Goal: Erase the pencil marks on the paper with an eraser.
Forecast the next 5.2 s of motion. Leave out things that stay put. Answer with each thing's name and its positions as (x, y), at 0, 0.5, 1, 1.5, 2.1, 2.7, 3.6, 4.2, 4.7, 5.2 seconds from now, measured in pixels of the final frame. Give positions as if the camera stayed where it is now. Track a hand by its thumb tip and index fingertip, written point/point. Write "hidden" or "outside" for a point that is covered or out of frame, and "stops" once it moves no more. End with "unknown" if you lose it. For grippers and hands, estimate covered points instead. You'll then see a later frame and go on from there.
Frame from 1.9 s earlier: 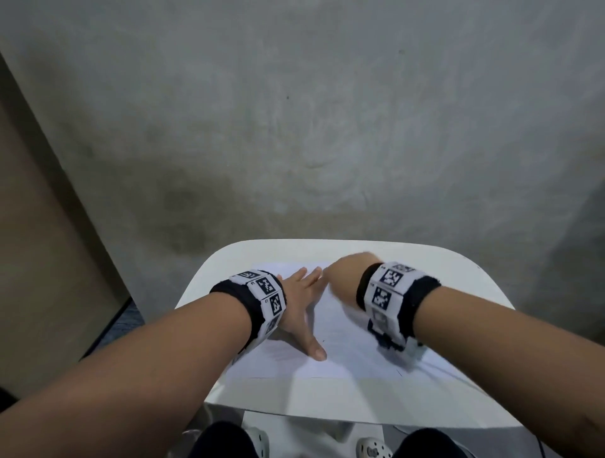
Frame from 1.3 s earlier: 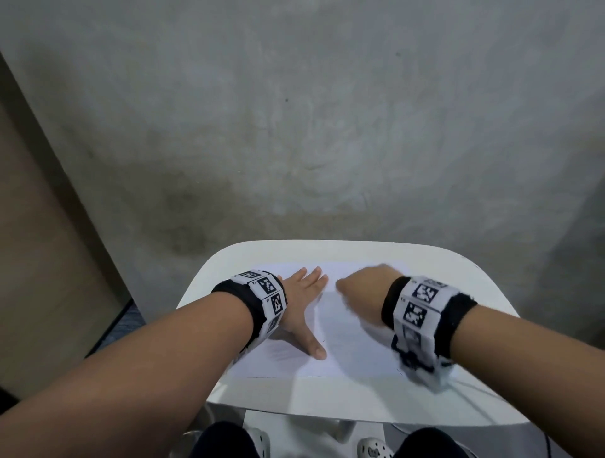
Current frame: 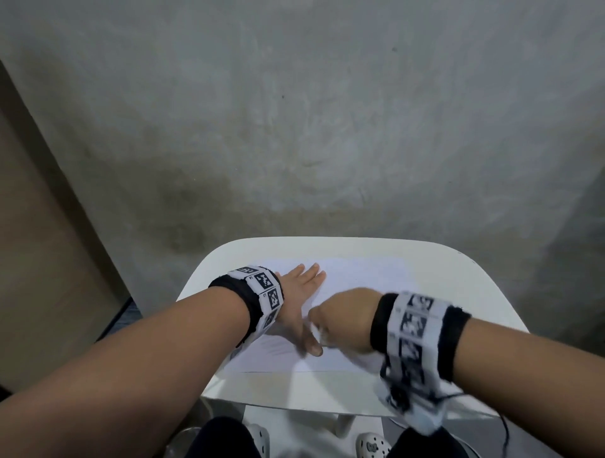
small white eraser: (319, 334) (336, 305) (353, 279) (314, 312) (307, 306) (303, 307) (316, 316) (322, 333) (339, 313) (328, 356)
left hand: (313, 355)/(323, 271) (314, 355)/(324, 273) (305, 345)/(311, 267) (304, 345)/(313, 269) (305, 344)/(314, 266) (307, 346)/(317, 274) (307, 346)/(310, 268) stops
right hand: (330, 336)/(327, 328) (332, 312)/(324, 297) (362, 275)/(361, 280) (321, 302)/(316, 292) (315, 300)/(310, 289) (308, 304)/(305, 287) (322, 314)/(323, 308) (330, 332)/(326, 326) (348, 315)/(341, 309) (335, 351)/(329, 348)

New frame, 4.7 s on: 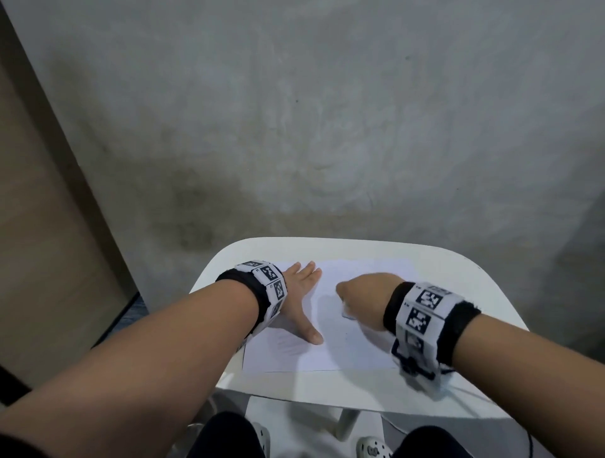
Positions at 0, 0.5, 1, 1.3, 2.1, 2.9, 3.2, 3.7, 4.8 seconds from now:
small white eraser: (347, 313) (336, 353) (353, 247) (317, 246) (305, 285) (291, 294) (296, 286) (297, 286) (310, 280)
left hand: (316, 343)/(318, 269) (316, 343)/(318, 268) (351, 256)/(347, 247) (314, 244)/(310, 241) (300, 281)/(309, 285) (290, 293)/(296, 294) (299, 284)/(302, 284) (297, 286)/(302, 287) (307, 281)/(316, 280)
right hand: (356, 315)/(349, 308) (343, 348)/(337, 346) (348, 251)/(359, 253) (331, 270)/(341, 265) (338, 323)/(337, 267) (339, 326)/(336, 268) (340, 327)/(336, 268) stops

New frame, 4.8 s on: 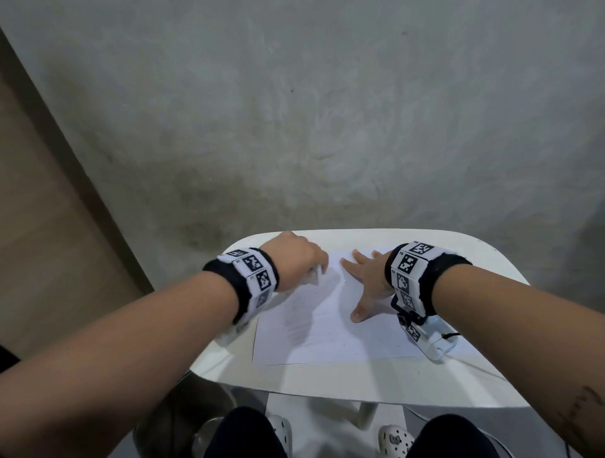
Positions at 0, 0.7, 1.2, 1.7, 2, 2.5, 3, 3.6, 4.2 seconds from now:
small white eraser: (317, 274) (308, 286) (307, 289) (301, 297) (318, 286) (318, 288) (322, 290) (327, 298) (294, 312)
left hand: (314, 274)/(322, 273) (308, 284)/(312, 285) (304, 285)/(312, 289) (306, 295)/(309, 294) (321, 286)/(325, 285) (317, 286)/(324, 285) (324, 287)/(330, 286) (328, 293)/(335, 294) (297, 308)/(302, 306)

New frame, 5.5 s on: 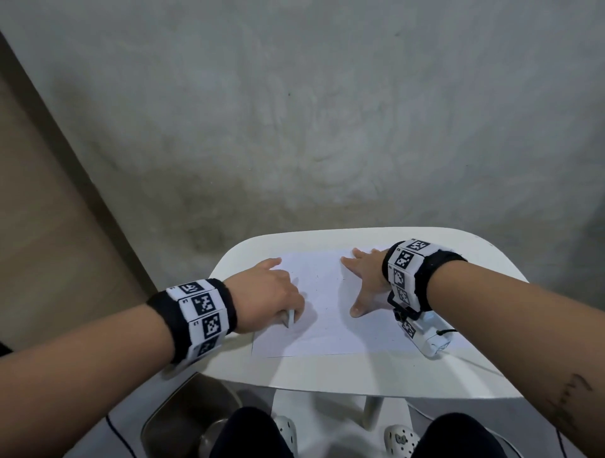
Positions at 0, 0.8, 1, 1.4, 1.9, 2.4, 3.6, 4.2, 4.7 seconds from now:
small white eraser: (289, 318) (312, 312) (351, 306) (311, 310) (290, 323) (290, 324) (290, 333) (292, 335) (322, 333)
left hand: (291, 312)/(295, 313) (312, 306)/(318, 305) (344, 304)/(355, 301) (313, 305)/(316, 305) (293, 316)/(298, 317) (296, 322)/(299, 322) (293, 333)/(295, 334) (298, 333)/(302, 332) (325, 332)/(329, 330)
right hand: (353, 313)/(346, 255) (373, 312)/(363, 252) stops

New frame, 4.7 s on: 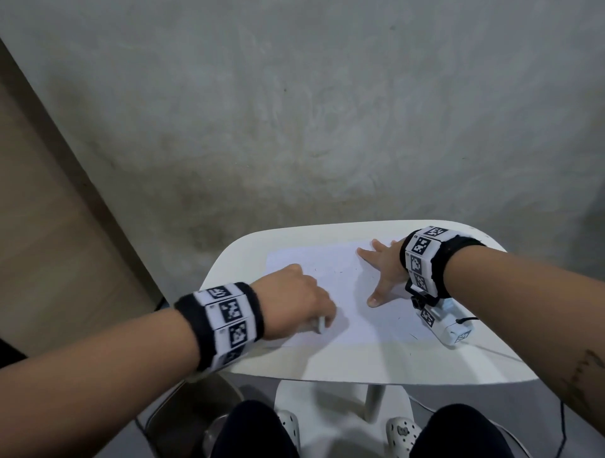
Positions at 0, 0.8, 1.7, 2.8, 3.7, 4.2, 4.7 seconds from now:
small white eraser: (320, 325) (278, 331) (355, 306) (341, 253) (288, 267) (252, 229) hidden
left hand: (323, 324)/(327, 322) (284, 326)/(287, 325) (356, 304)/(361, 302) (338, 250)/(347, 251) (290, 266)/(294, 265) (260, 231)/(254, 228) (285, 253)/(278, 244)
right hand: (369, 304)/(362, 246) (367, 303)/(361, 246) (370, 305)/(361, 245) (367, 304)/(360, 246) (367, 307)/(358, 247) (368, 306)/(358, 247) (393, 261)/(394, 231)

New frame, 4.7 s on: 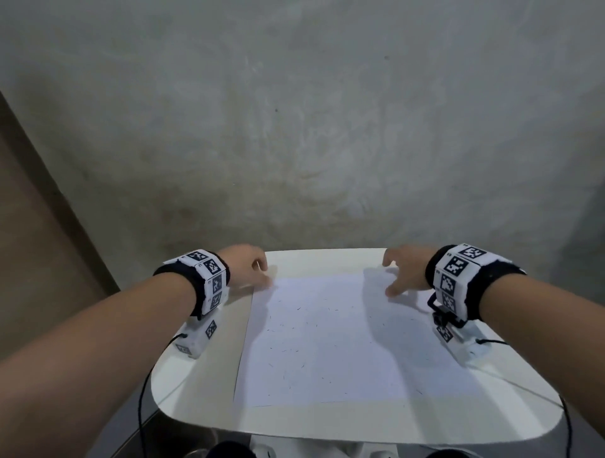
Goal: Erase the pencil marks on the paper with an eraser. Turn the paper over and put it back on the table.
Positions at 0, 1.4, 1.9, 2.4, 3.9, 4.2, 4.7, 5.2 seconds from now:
white sheet of paper: (347, 336) (368, 274) (366, 261) (359, 255) (332, 197) (319, 235) (346, 244) (360, 209)
left hand: (269, 281)/(262, 270) (274, 236)/(263, 203) (265, 271)/(272, 275) (271, 250)/(282, 253) (259, 194)/(281, 197) (255, 213)/(275, 205) (262, 223)/(273, 219) (327, 346)/(344, 272)
right hand: (384, 295)/(384, 261) (458, 267)/(454, 254) (454, 283)/(452, 285) (455, 285)/(459, 291) (356, 316)/(355, 314) (417, 231)/(455, 204) (416, 257)/(407, 248) (433, 233)/(423, 220)

